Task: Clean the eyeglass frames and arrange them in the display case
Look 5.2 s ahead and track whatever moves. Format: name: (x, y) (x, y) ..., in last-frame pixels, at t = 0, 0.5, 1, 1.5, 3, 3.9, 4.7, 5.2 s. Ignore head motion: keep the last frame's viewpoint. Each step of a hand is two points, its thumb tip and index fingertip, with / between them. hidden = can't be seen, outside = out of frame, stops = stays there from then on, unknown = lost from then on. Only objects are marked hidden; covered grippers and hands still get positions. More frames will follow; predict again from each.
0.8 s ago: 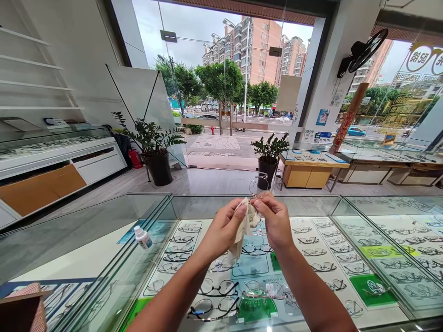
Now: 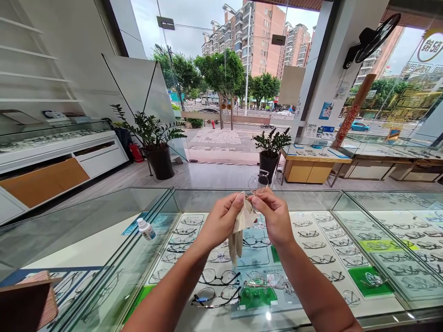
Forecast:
thin metal-framed eyeglasses: (252, 194) (250, 207) (241, 242) (247, 245) (256, 216) (242, 196) (243, 196) (247, 189)
beige cleaning cloth: (239, 226) (240, 250) (176, 311) (164, 298) (160, 263) stops
left hand: (248, 198)/(247, 211) (244, 209)/(247, 223) (174, 246)/(176, 249) (153, 245)/(149, 243) (257, 227)/(252, 201) (237, 203)/(224, 182) (240, 203)/(225, 181) (238, 197)/(223, 183)
right hand: (253, 198)/(249, 200) (254, 211)/(250, 211) (271, 235)/(266, 230) (278, 240)/(271, 236) (264, 215)/(268, 221) (258, 205)/(265, 188) (259, 202)/(265, 187) (261, 200)/(269, 186)

